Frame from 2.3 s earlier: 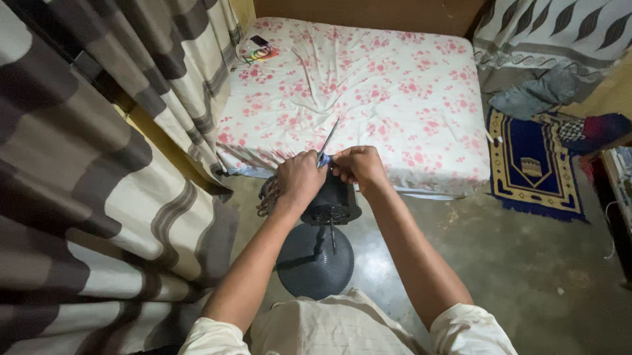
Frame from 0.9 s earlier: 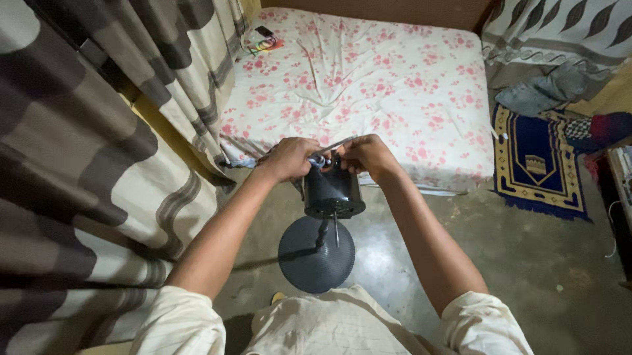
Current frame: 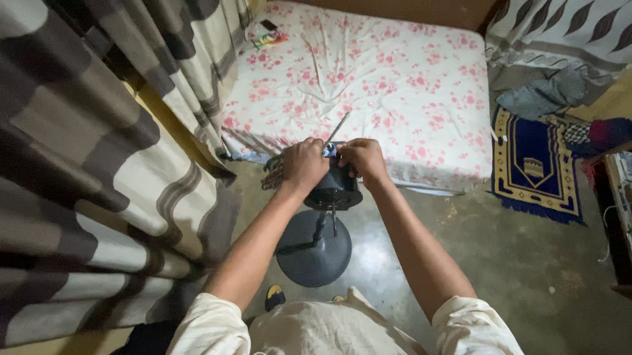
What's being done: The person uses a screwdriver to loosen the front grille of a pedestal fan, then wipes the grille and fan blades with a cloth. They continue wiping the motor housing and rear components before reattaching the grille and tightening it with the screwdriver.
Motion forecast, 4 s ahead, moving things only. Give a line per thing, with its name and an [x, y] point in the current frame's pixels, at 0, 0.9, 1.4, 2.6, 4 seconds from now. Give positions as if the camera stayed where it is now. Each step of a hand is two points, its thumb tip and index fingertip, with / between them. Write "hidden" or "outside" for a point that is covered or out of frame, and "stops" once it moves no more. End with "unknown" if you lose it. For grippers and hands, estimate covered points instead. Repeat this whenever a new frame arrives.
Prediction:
screwdriver with flag-pattern handle: [327, 143] [326, 136] [294, 216] [224, 352] outside
patterned cloth: [274, 172] [273, 180] [315, 238] outside outside
left hand: [324, 150]/[320, 149] [329, 145]/[318, 144] [311, 203]/[305, 220] [213, 349]/[229, 345] outside
right hand: [341, 148]/[341, 154] [338, 142]/[340, 146] [374, 205]/[371, 208] outside outside/[194, 354]

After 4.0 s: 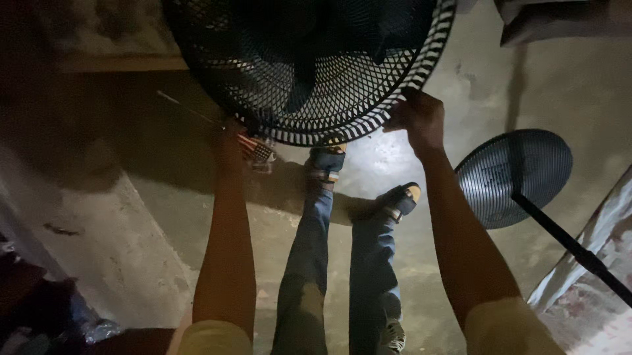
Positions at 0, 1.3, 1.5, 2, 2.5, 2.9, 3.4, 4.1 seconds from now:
screwdriver with flag-pattern handle: [229, 130] [245, 275] [249, 277] [243, 280] [248, 278] [245, 280] [247, 281] [250, 278]
black fan grille with center hole: [308, 35] [210, 193] [212, 194] [205, 197] [214, 194] [207, 197] [206, 199] [210, 194]
left hand: [245, 109]/[241, 116] [240, 239]/[210, 259] [240, 244]/[211, 263] [239, 247]/[211, 265] [244, 245]/[218, 261] [241, 249]/[216, 259] stops
right hand: [399, 99]/[394, 91] [374, 105]/[370, 102] [371, 127]/[378, 112] [368, 129]/[367, 115] [386, 138]/[389, 138] [394, 136]/[393, 138] [357, 133]/[364, 118] [364, 135]/[372, 135]

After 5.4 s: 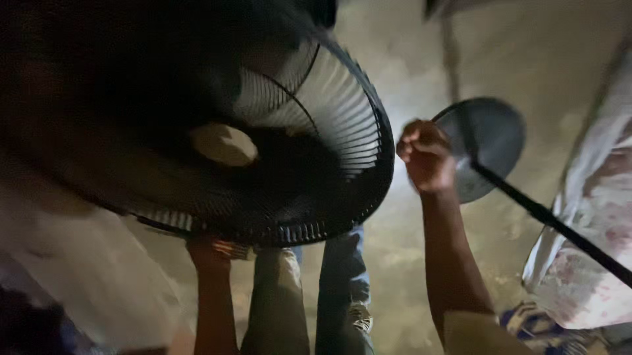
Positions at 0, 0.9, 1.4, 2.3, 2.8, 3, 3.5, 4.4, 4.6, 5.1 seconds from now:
screwdriver with flag-pattern handle: [222, 248] [440, 292] outside outside outside outside outside outside outside outside
black fan grille with center hole: [223, 145] hidden outside outside outside outside outside stops
left hand: [212, 219]/[204, 209] [493, 291]/[487, 240] outside outside outside outside outside outside outside outside
right hand: [419, 140]/[416, 136] outside outside outside outside outside outside outside outside outside

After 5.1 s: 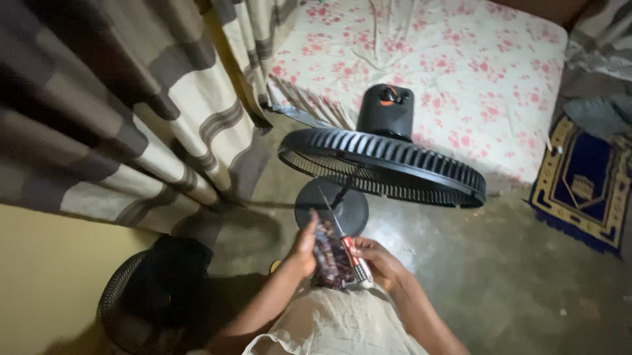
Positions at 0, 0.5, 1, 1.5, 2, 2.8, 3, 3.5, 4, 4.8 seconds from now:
screwdriver with flag-pattern handle: [347, 240] [333, 231] [322, 221] [334, 226] [339, 235] [384, 244] [393, 247] [369, 215] [371, 225] [360, 245]
patterned cloth: [329, 258] [175, 268] stops
left hand: [313, 212]/[327, 224] [158, 235]/[138, 245] [328, 224]/[343, 229] [342, 224]/[355, 227] [342, 232]/[350, 234] [342, 175]/[362, 173] [351, 179]/[376, 184] [365, 197]/[385, 195] [362, 205]/[382, 207] [354, 243]/[354, 250]
right hand: [350, 250]/[346, 247] [335, 236]/[333, 238] [324, 234]/[320, 230] [334, 238]/[334, 233] [338, 245]/[337, 240] [378, 254]/[376, 254] [375, 251]/[382, 252] [364, 223]/[374, 218] [364, 237]/[374, 229] [363, 258]/[367, 248]

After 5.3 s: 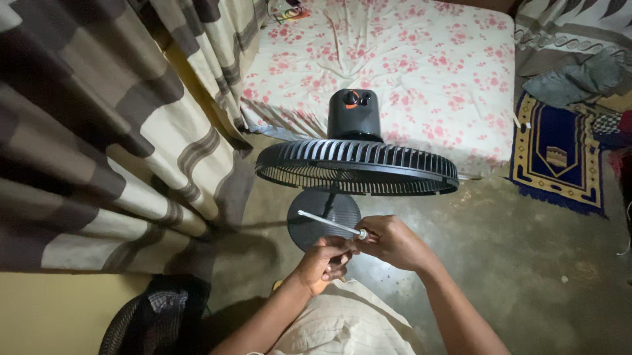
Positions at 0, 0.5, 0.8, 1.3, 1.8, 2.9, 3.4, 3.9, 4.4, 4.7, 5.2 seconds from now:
screwdriver with flag-pattern handle: [357, 233] [373, 226] [374, 240] [386, 231] [379, 215] [379, 233] [381, 230] [385, 228] [385, 230] [384, 228] [384, 201]
black fan grille with center hole: [355, 167] [355, 167] [355, 167] [355, 167] [355, 167] [355, 167] [355, 167] [355, 167] [355, 167] [358, 166] [348, 115]
left hand: [348, 245]/[352, 252] [335, 215]/[341, 219] [325, 195]/[332, 193] [341, 181]/[346, 178] [340, 180]/[342, 177] [318, 195]/[321, 204] [273, 201]/[280, 187] [225, 190]/[228, 175] [276, 170]/[258, 153] [280, 145]/[274, 136] [265, 102]/[256, 105]
right hand: [354, 245]/[361, 236] [365, 241]/[365, 228] [372, 250]/[365, 226] [382, 241]/[379, 213] [378, 238]/[375, 208] [377, 234]/[368, 224] [376, 232]/[368, 223] [382, 228]/[373, 220] [381, 229]/[372, 222] [381, 229]/[372, 221] [383, 204]/[374, 199]

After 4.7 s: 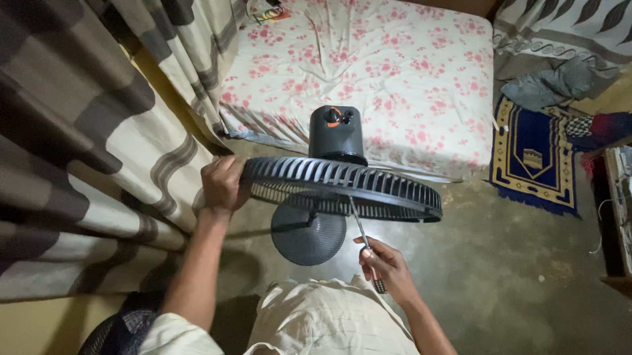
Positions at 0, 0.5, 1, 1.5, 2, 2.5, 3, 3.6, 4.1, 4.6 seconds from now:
screwdriver with flag-pattern handle: [367, 248] [367, 221] [357, 214] [353, 213] [351, 207] [353, 211] [351, 209] stops
black fan grille with center hole: [339, 188] [328, 137] [327, 148] [326, 152] [331, 150] [339, 150] stops
left hand: [256, 167]/[249, 157] [238, 122]/[228, 125] [238, 122]/[227, 134] [232, 123]/[225, 133] [250, 111]/[239, 116] [264, 103]/[253, 104] [260, 103]/[248, 101] stops
right hand: [364, 250]/[355, 241] [366, 226]/[357, 219] [355, 215]/[353, 212] [349, 213]/[349, 211] [348, 210]/[348, 206] [351, 213]/[350, 209] [349, 209]/[348, 206] stops

